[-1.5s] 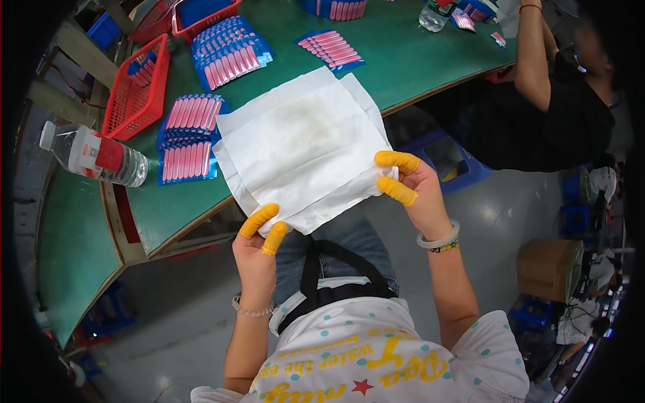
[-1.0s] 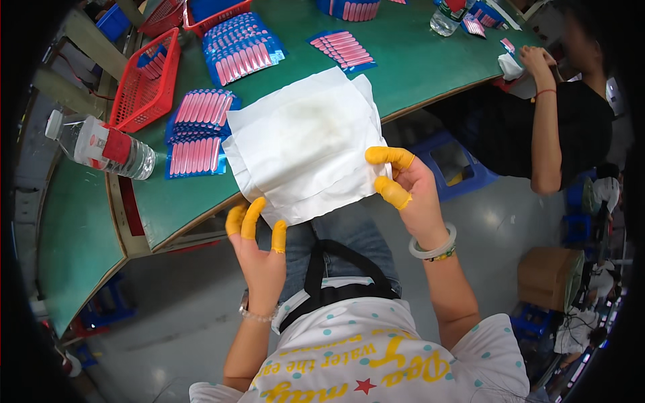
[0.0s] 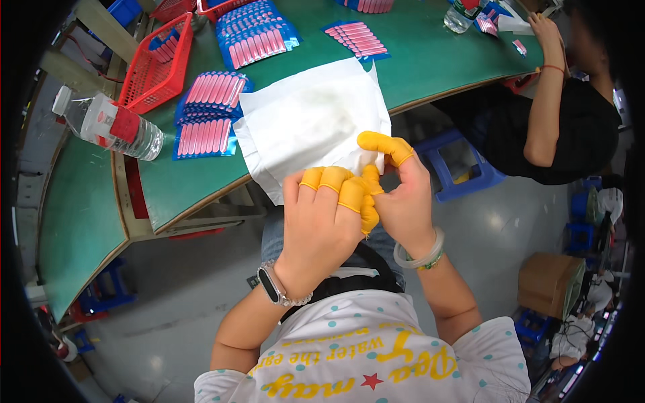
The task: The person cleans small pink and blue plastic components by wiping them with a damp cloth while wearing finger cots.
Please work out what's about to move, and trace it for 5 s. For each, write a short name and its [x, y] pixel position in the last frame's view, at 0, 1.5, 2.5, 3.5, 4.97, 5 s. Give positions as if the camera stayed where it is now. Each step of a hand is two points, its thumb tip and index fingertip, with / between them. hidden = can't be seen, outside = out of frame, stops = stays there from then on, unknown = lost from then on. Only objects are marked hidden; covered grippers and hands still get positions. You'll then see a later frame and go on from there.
white wiping cloth: [310, 126] [303, 123] [318, 122] [300, 136] [302, 131] [303, 131]
left hand: [359, 198]/[355, 187] [348, 194]/[338, 182] [286, 108]/[272, 80] [346, 220]/[333, 202] [346, 221]/[332, 191] [346, 221]/[331, 190]
right hand: [365, 174]/[366, 140] [352, 192]/[342, 152] [343, 196]/[339, 138] [332, 196]/[342, 138] [349, 199]/[351, 136] [349, 200]/[351, 136]

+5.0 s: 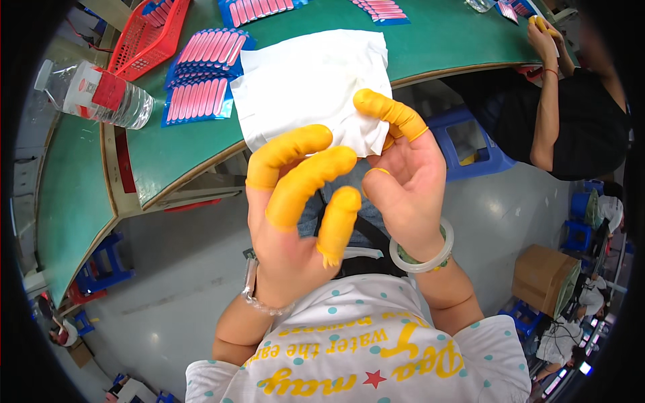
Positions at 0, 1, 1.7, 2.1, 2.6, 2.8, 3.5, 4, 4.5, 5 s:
white wiping cloth: [310, 89] [310, 109] [332, 87] [311, 16] [326, 28] [305, 29] stops
left hand: [358, 198]/[343, 161] [364, 258]/[361, 215] [311, 84]/[303, 63] [325, 69]/[328, 31] [297, 89]/[263, 35] [291, 101]/[253, 54] [288, 126]/[263, 108] [280, 139]/[242, 112] [290, 165]/[220, 109] [322, 195]/[255, 98]
right hand: [362, 173]/[368, 98] [360, 183]/[366, 100] [392, 77]/[388, 34] outside outside [287, 13]/outside [278, 88]/[297, 17] [284, 112]/[305, 39] [274, 113]/[310, 35] [244, 140]/[256, 72]

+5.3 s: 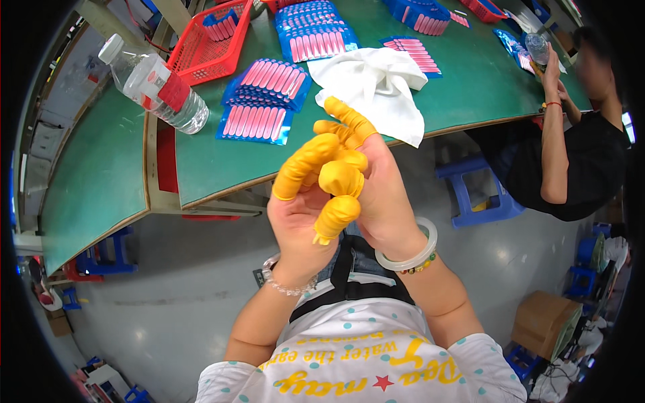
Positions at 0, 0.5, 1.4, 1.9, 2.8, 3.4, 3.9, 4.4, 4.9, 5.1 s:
left hand: [348, 208]/[311, 135] [360, 221]/[321, 149] [342, 185]/[335, 168] [341, 198]/[332, 180] [350, 223]/[345, 204] [348, 238]/[353, 229] [376, 244]/[322, 156] [326, 208]/[256, 151] [332, 227]/[285, 147] [345, 232]/[284, 145]
right hand: [316, 169]/[330, 106] [326, 164]/[337, 107] [356, 151]/[409, 95] [333, 153]/[339, 118] [347, 159]/[385, 111] [347, 160]/[391, 109] [387, 165]/[351, 124] [324, 251]/[323, 233] [326, 241]/[336, 221] [329, 247]/[337, 226]

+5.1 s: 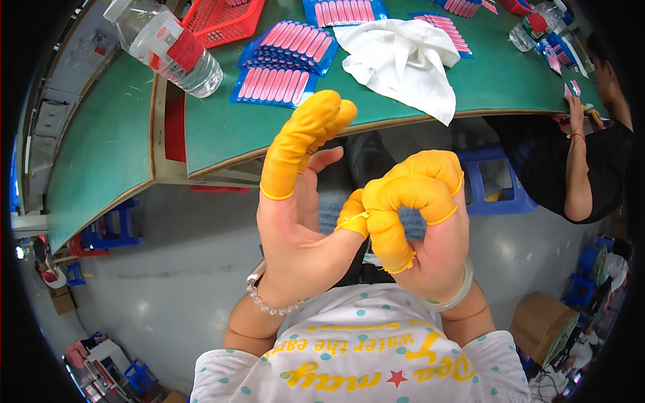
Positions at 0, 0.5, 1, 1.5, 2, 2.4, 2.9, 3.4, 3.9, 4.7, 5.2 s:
white wiping cloth: [401, 62] [401, 62] [401, 62] [401, 62] [408, 59] [414, 52] [406, 55] [422, 57] [404, 30] [402, 70] [399, 70]
left hand: [377, 208]/[315, 102] [371, 180]/[344, 114] [354, 158]/[341, 120] [309, 162]/[298, 132] [389, 92]/[384, 78] [385, 80]/[379, 71] [397, 129]/[388, 66] [369, 57]/[423, 21] outside [318, 139]/[340, 124] [319, 140]/[340, 124]
right hand: [356, 224]/[371, 200] [360, 250]/[369, 230] [435, 180]/[446, 148] [447, 121]/[459, 95] [440, 106]/[455, 85] [434, 109]/[448, 85] [413, 96]/[418, 72] [409, 97]/[418, 28] [447, 55]/[443, 28] [456, 147]/[464, 124] [467, 122]/[464, 107]

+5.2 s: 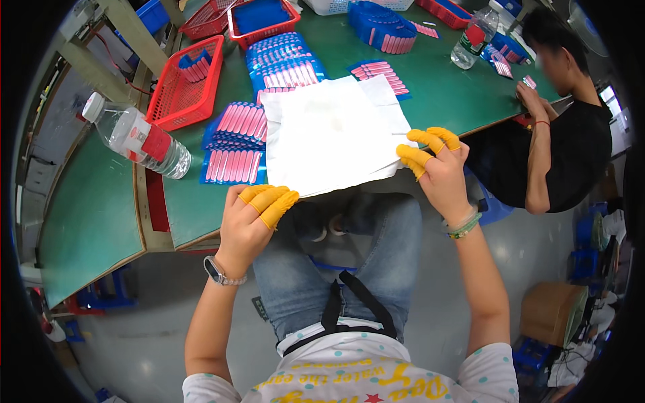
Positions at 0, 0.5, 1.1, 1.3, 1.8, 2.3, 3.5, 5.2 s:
white wiping cloth: [335, 135] [335, 137] [335, 132] [341, 112] [354, 110] [340, 120] [356, 170] [336, 111]
left hand: [277, 209]/[291, 194] [278, 208]/[290, 194] [271, 201]/[285, 186] [247, 140]/[261, 113] [226, 43]/[239, 11] [263, 156]/[283, 132] [309, 242]/[315, 232] [260, 76]/[265, 61]
right hand: [410, 162]/[404, 150] [405, 180]/[401, 161] [411, 164]/[399, 150] [435, 112]/[423, 95] [458, 59]/[445, 51] [419, 122]/[414, 107] [430, 191]/[424, 178] [385, 59]/[378, 49]

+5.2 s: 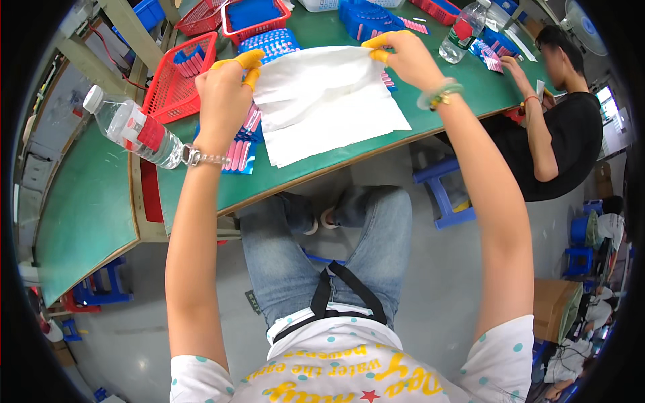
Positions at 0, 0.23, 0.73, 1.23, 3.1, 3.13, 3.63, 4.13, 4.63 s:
white wiping cloth: [328, 104] [332, 106] [337, 118] [334, 120] [347, 160] [348, 157] [331, 104] [332, 141] [330, 134]
left hand: [256, 70]/[261, 56] [264, 84]/[269, 70] [272, 145]/[289, 133] [270, 152]/[290, 138] [270, 146]/[269, 131] [270, 141]/[270, 127] [261, 103]/[261, 91] [274, 182]/[275, 164] [268, 143]/[263, 116]
right hand: [375, 55]/[369, 46] [369, 56]/[362, 49] [394, 95]/[386, 91] [399, 105]/[386, 100] [409, 119]/[400, 109] [402, 116]/[393, 106] [395, 81]/[388, 74] [403, 138]/[396, 127] [375, 106]/[370, 95]

